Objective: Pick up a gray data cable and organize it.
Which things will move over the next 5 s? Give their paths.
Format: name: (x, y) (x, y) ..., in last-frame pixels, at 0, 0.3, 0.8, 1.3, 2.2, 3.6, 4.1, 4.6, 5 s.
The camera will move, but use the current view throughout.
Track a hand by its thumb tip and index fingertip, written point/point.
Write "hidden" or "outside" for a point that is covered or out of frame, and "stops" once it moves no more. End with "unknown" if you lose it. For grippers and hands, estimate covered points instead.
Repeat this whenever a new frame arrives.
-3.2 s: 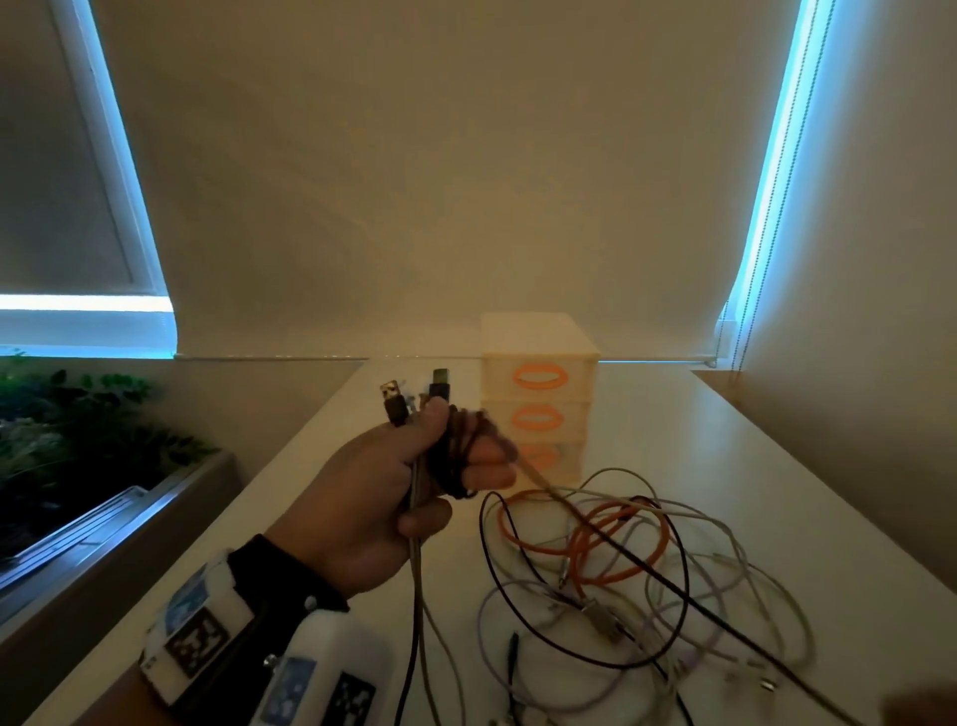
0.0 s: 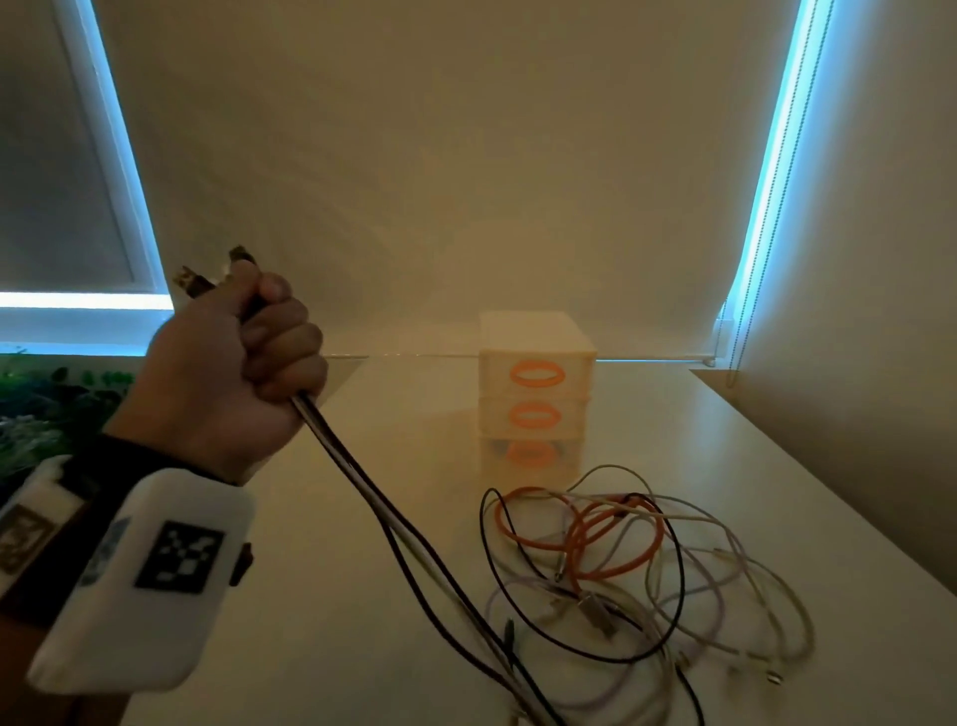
bundle of black and gray cables: hidden hidden hidden hidden (429, 532) (441, 476) (440, 475) (442, 488) (422, 473)
orange data cable: (583, 533) (583, 533) (583, 533) (583, 533) (525, 513) (545, 526) (561, 517) (548, 506) (454, 454)

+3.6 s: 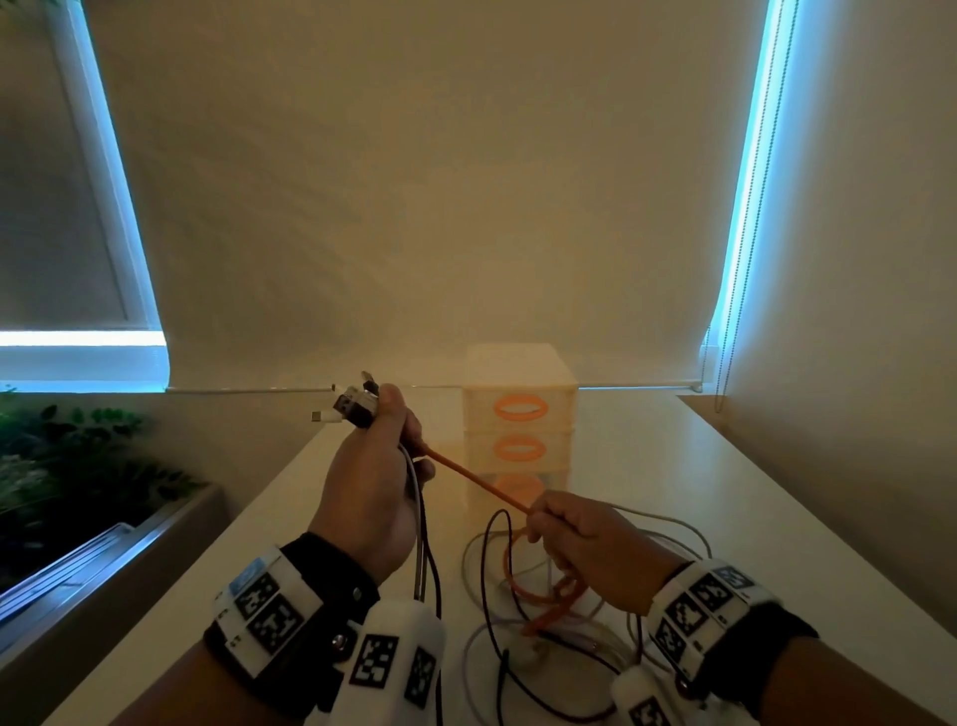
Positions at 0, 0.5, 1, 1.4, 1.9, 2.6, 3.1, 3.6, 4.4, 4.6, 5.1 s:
bundle of black and gray cables: (419, 516) (416, 517) (418, 530) (400, 514) (406, 515) (441, 527) (446, 530) (442, 513) (433, 502) (427, 501) (442, 497)
orange data cable: (531, 561) (546, 552) (532, 541) (438, 490) (481, 464) (509, 482) (523, 527) (501, 502) (481, 472) (482, 484) (482, 463)
left hand: (390, 389)/(412, 426) (413, 386)/(430, 437) (451, 405)/(495, 440) (366, 380)/(428, 386) (392, 378)/(456, 384) (465, 417)/(503, 442) (452, 415)/(484, 438) (415, 407)/(447, 408) (430, 390)/(479, 401) (428, 390)/(474, 402) (441, 380)/(489, 390)
right hand: (535, 516)/(532, 541) (529, 446)/(522, 471) (469, 403)/(479, 427) (449, 517)/(455, 546) (512, 451)/(509, 467) (502, 406)/(497, 411) (493, 447)/(495, 468) (493, 472)/(498, 484) (524, 454)/(524, 459) (520, 482)/(518, 478) (468, 499)/(470, 509)

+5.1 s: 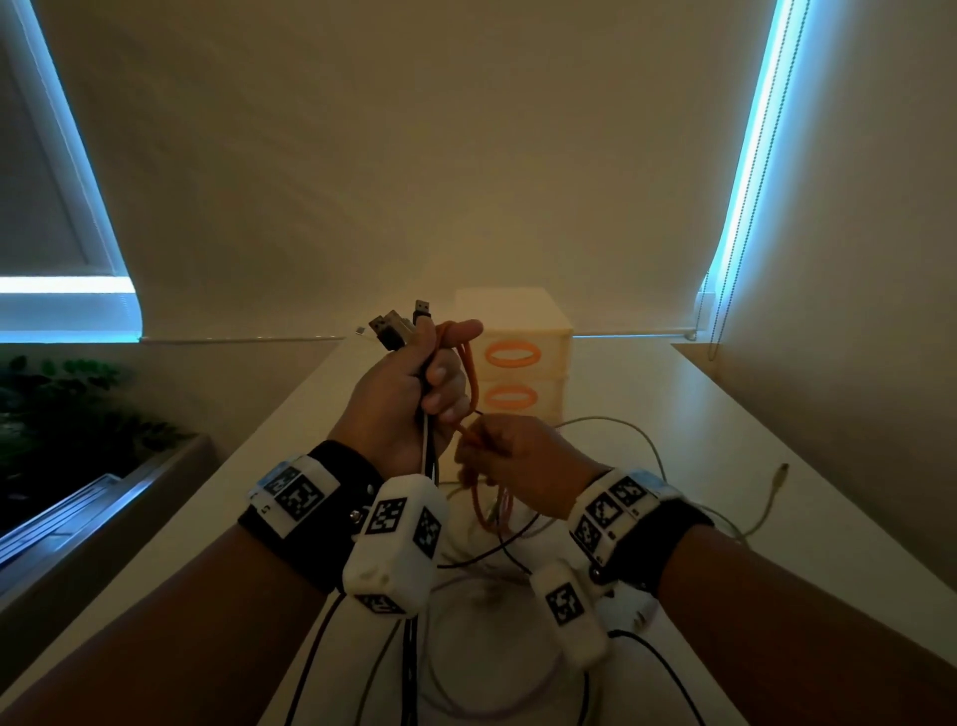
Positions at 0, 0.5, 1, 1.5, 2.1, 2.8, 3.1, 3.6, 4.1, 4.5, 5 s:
bundle of black and gray cables: (429, 446) (430, 487) (431, 474) (430, 461) (426, 469) (420, 465) (432, 457) (420, 465) (411, 466) (405, 468) (416, 470)
orange data cable: (473, 412) (505, 425) (477, 437) (479, 413) (478, 425) (482, 432) (482, 431) (474, 438) (478, 436) (474, 441) (473, 450)
left hand: (426, 322)/(480, 334) (482, 405)/(510, 451) (429, 363)/(463, 381) (409, 356)/(441, 360) (410, 371)/(437, 373) (401, 366)/(431, 369) (421, 349)/(453, 354) (409, 352)/(439, 356) (396, 357)/(425, 361) (387, 361)/(417, 362) (402, 365)/(435, 367)
right hand: (457, 448)/(460, 459) (500, 390)/(499, 392) (479, 428)/(468, 434) (502, 438)/(501, 412) (504, 456)/(500, 450) (524, 452)/(520, 455) (517, 451)/(498, 414) (502, 428)/(498, 438) (517, 414)/(531, 435) (515, 477)/(518, 441) (517, 435)/(527, 458)

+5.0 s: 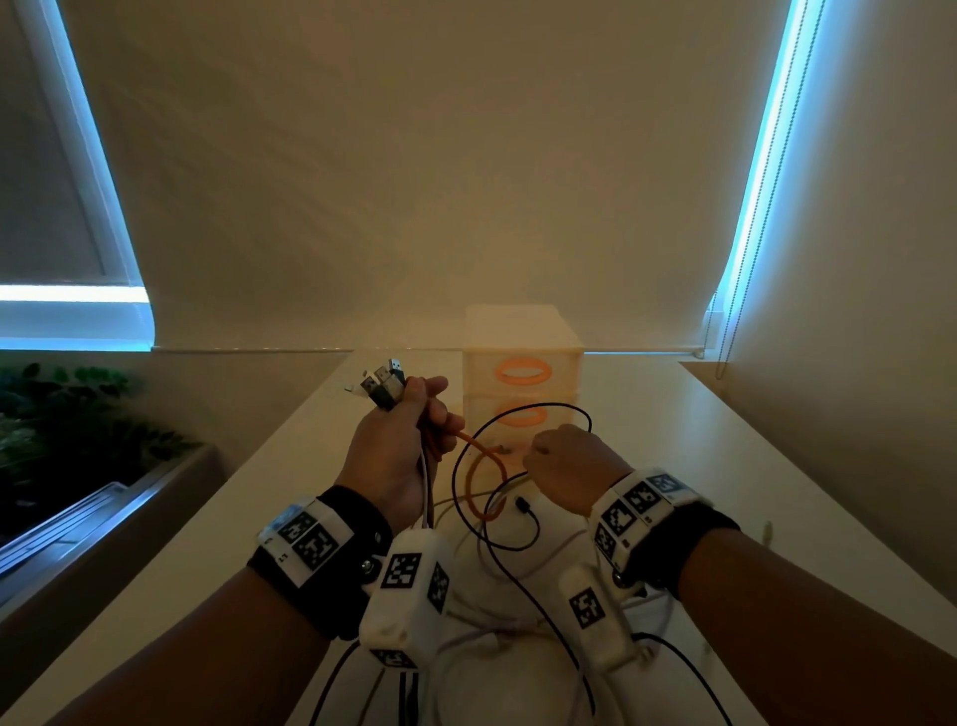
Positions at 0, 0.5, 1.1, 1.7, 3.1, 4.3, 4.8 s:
bundle of black and gray cables: (426, 486) (397, 452) (422, 472) (396, 453) hidden hidden (436, 491)
orange data cable: (483, 467) (474, 399) (479, 423) (433, 391) hidden hidden (592, 665)
left hand: (414, 381)/(447, 384) (373, 318)/(418, 320) (426, 346)/(465, 354) (376, 308)/(426, 307) unknown
right hand: (527, 452)/(536, 476) (526, 468)/(537, 472) (498, 429)/(496, 416) (466, 420)/(459, 447) unknown

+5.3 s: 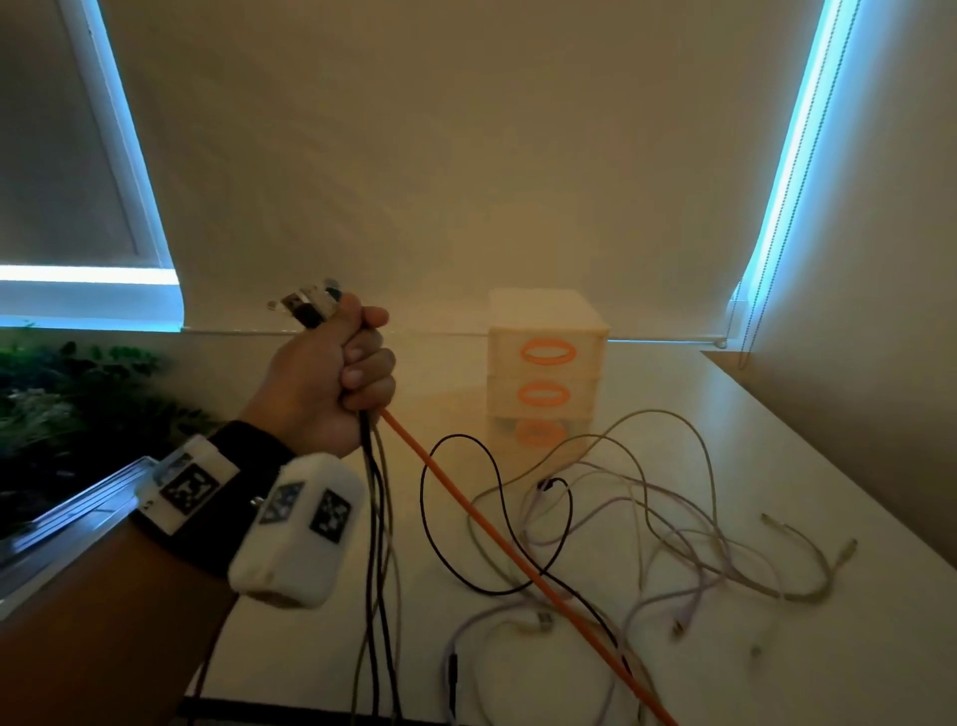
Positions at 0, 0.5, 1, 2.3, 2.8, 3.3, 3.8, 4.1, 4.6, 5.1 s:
thin black data cable: (505, 524) (505, 524) (505, 524) (505, 524) (505, 524) (505, 524) (505, 524) (505, 524) (505, 524) (502, 491)

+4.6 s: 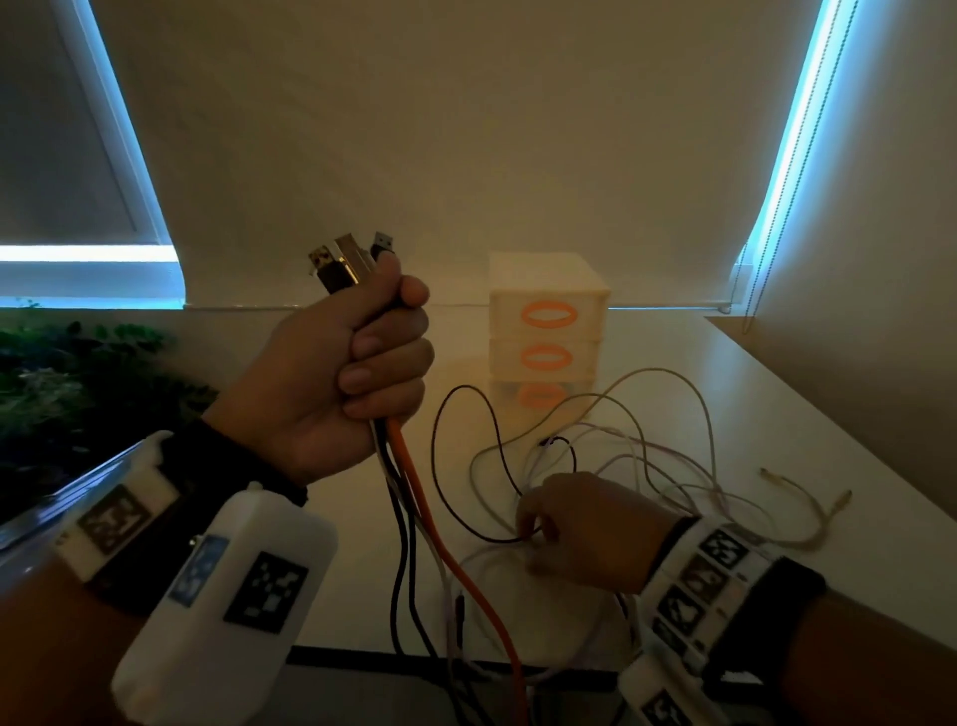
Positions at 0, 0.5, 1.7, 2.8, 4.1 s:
bundle of black and gray cables: (386, 449) (402, 452) (420, 476) (455, 433) (440, 421)
orange data cable: (440, 548) (453, 551) (447, 550) (493, 534) (493, 507)
thin black data cable: (498, 472) (505, 444) (553, 431) (511, 414) (572, 407)
left hand: (395, 258)/(417, 297) (417, 272)/(438, 313) (441, 310)/(468, 352) (440, 288)/(466, 313) (431, 313)/(459, 343)
right hand: (520, 554)/(518, 530) (554, 487)/(549, 480) (505, 345)/(512, 332) (509, 380)/(497, 400) (488, 291)/(500, 322)

